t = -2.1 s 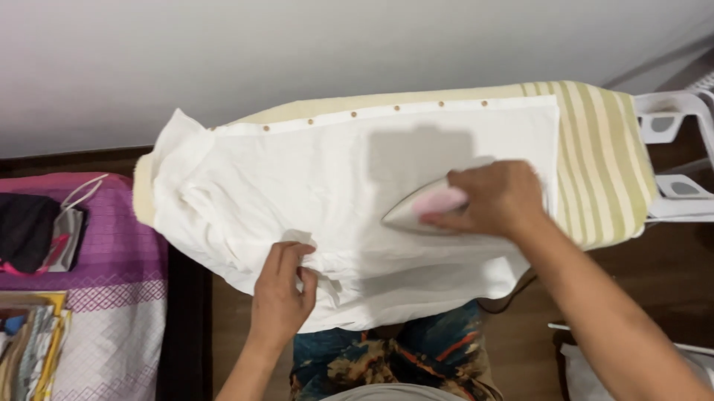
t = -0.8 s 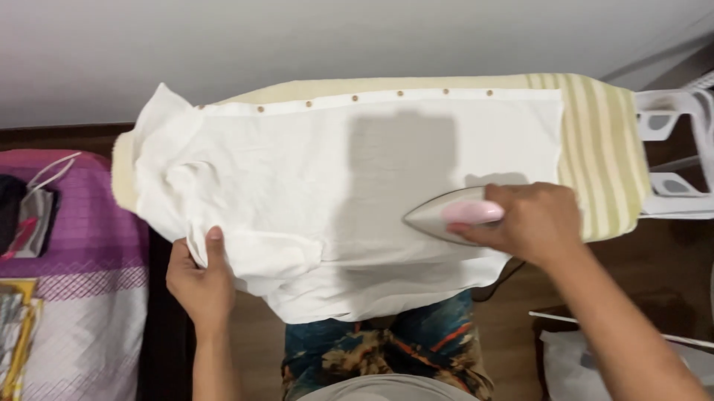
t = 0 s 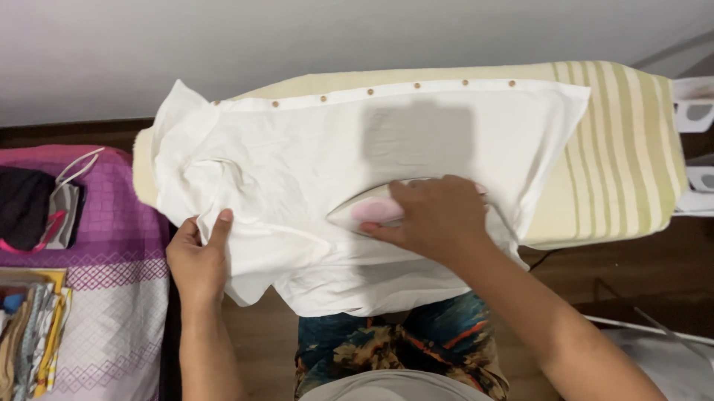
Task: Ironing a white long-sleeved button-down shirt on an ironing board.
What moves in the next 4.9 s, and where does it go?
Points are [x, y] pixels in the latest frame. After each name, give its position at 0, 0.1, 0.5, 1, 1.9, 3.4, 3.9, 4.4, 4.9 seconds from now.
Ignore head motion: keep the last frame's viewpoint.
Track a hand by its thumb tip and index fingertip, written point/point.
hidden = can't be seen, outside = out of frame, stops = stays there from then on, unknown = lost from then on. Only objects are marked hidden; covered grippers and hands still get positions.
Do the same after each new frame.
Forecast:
white button-down shirt: [351, 187] [351, 189] [349, 187] [336, 192] [384, 186] [372, 181] [356, 176] [360, 177] [385, 174]
pink and white iron: [396, 209] [409, 209] [700, 205] outside [712, 167] [694, 177] [459, 185] [582, 191] [499, 197]
left hand: [228, 213]/[224, 215] [227, 215]/[215, 215] [328, 226]/[317, 221] [556, 123]/[578, 112] [534, 101]/[525, 79] [320, 159]/[311, 133] [351, 228]/[338, 211] [328, 238]/[321, 214] [331, 235]/[327, 226]
right hand: [370, 231]/[410, 204] [386, 226]/[425, 200] [675, 188]/outside outside [584, 106]/[621, 65] [683, 155]/outside [445, 206]/[471, 177] [551, 210]/[584, 181] [475, 207]/[510, 186]

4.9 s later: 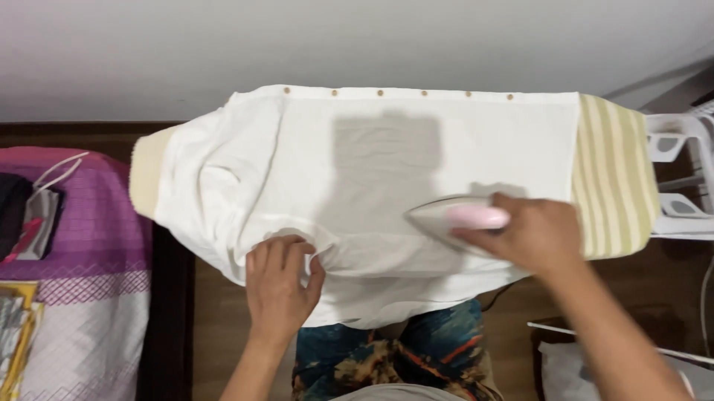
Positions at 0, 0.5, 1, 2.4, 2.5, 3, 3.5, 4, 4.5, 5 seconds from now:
white button-down shirt: [368, 198] [366, 196] [365, 202] [352, 206] [351, 206] [345, 209] [351, 205] [364, 206] [366, 206] [374, 205]
pink and white iron: [477, 224] [393, 214] [443, 197] [544, 161] [536, 161] [567, 127] [483, 143] [435, 144] [408, 149] [374, 120]
left hand: [313, 259]/[310, 249] [310, 258]/[306, 249] [340, 197]/[330, 186] [367, 110]/[353, 100] [366, 110]/[353, 100] [361, 109]/[347, 100] [356, 108]/[339, 101] [351, 110]/[335, 104] [343, 112]/[338, 101] [285, 117]/[270, 106]
right hand: [455, 232]/[488, 212] [364, 236]/[404, 209] [424, 206]/[461, 182] [528, 156]/[568, 147] [523, 149]/[564, 139] [557, 103]/[599, 118] [471, 129]/[509, 135] [432, 127]/[464, 131] [412, 136]/[430, 136] [378, 104]/[394, 104]

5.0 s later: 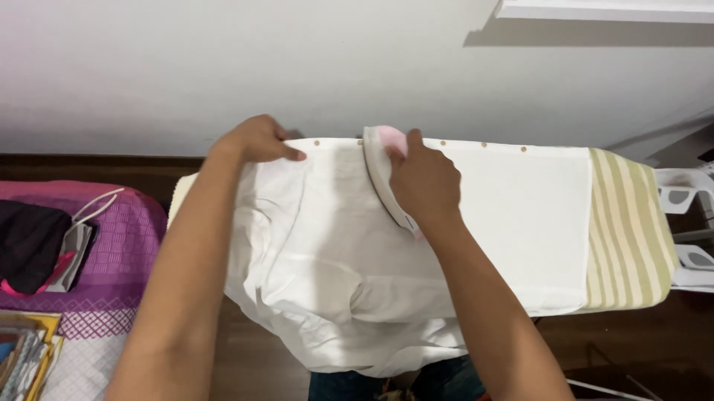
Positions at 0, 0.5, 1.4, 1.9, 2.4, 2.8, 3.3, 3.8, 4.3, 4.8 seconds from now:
white button-down shirt: [385, 247] [376, 246] [371, 246] [372, 242] [362, 239] [340, 238] [339, 241] [321, 250] [340, 246] [362, 246]
pink and white iron: [396, 176] [398, 181] [400, 235] [413, 262] [453, 250] [536, 270] [616, 199] [593, 253] [531, 216] [469, 216]
left hand: [300, 159]/[285, 146] [273, 150]/[246, 148] [207, 172]/[194, 163] [201, 173]/[187, 162] [193, 170]/[179, 159] [190, 168]/[177, 157] [193, 175]/[182, 167] [209, 173]/[199, 171] [187, 175]/[172, 169] [204, 171]/[192, 166]
right hand: [397, 156]/[412, 155] [396, 158]/[416, 154] [371, 254]/[409, 227] [401, 280]/[436, 254] [440, 269]/[470, 239] [524, 278]/[550, 251] [601, 168]/[648, 193] [580, 251]/[608, 239] [518, 195]/[558, 209] [469, 194]/[496, 201]

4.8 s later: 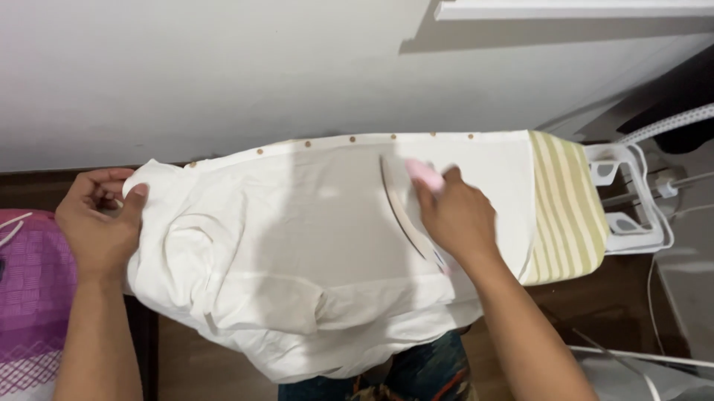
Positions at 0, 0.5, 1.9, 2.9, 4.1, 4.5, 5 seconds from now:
white button-down shirt: [324, 247] [329, 254] [326, 249] [328, 250] [341, 246] [353, 247] [358, 259]
pink and white iron: [421, 206] [377, 223] [309, 195] [324, 197] [379, 257] [355, 265] [278, 280]
left hand: [144, 189]/[129, 184] [136, 187]/[121, 177] [129, 185]/[109, 173] [134, 183]/[115, 171] [165, 263]/[172, 245] [198, 261]/[216, 241] [153, 265]/[135, 267]
right hand: [418, 184]/[444, 189] [376, 197]/[397, 193] [299, 169]/[321, 163] [307, 194]/[346, 181] [367, 278]/[386, 253] [339, 282]/[373, 257] [249, 303]/[291, 271]

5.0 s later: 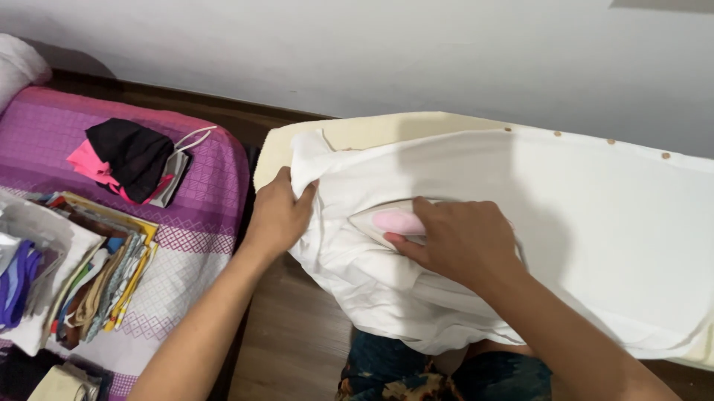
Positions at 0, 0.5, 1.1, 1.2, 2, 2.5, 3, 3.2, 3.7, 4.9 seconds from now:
white button-down shirt: [496, 236] [493, 254] [486, 260] [487, 256] [474, 219] [488, 235] [467, 239] [470, 238] [468, 243] [472, 223]
pink and white iron: [418, 228] [372, 216] [360, 207] [364, 206] [494, 240] [367, 197] [379, 176] [380, 170] [369, 167] [513, 212]
left hand: [316, 185]/[301, 185] [296, 189]/[280, 175] [318, 183]/[293, 172] [313, 175]/[293, 169] [317, 144]/[307, 139] [304, 143]/[304, 130] [322, 127]/[317, 120] [324, 124]/[318, 117] [330, 122]/[321, 120] [317, 108]/[311, 120]
right hand: [390, 240]/[430, 225] [337, 233]/[371, 205] [334, 223]/[372, 198] [337, 220]/[375, 196] [477, 257]/[515, 241] [337, 214]/[371, 187] [345, 186]/[386, 162] [352, 173]/[392, 153] [349, 171]/[386, 148] [489, 224]/[528, 219]

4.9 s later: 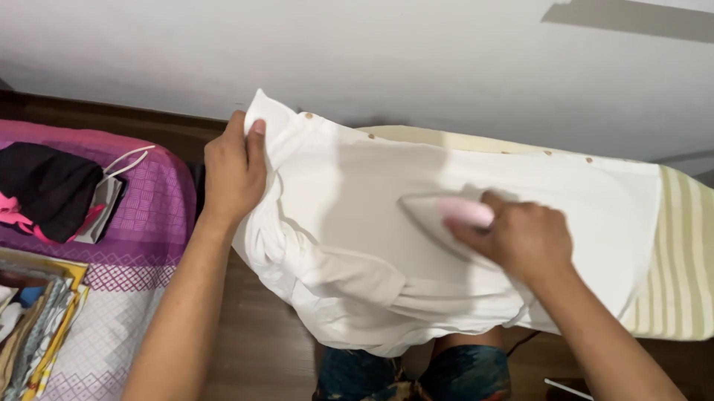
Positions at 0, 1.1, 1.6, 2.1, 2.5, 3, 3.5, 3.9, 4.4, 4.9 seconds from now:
white button-down shirt: [430, 234] [425, 257] [339, 294] [305, 302] [422, 270] [411, 259] [421, 255] [427, 259] [424, 256] [408, 250]
pink and white iron: [469, 226] outside outside outside outside outside outside outside outside [582, 335]
left hand: [264, 122]/[257, 134] [251, 177]/[249, 167] [68, 235]/[71, 220] outside [439, 103]/[434, 97] [436, 130]/[429, 111] [396, 317]/[409, 293] [383, 315]/[395, 301] [501, 220]/[516, 193] [483, 224]/[489, 197]
right hand: [445, 234]/[480, 226] [602, 198]/[646, 164] [588, 263]/[583, 246] outside [612, 380]/[610, 382] [617, 379]/[625, 390] [565, 345]/[605, 340] [655, 365]/[702, 374] outside [564, 336]/[590, 336]

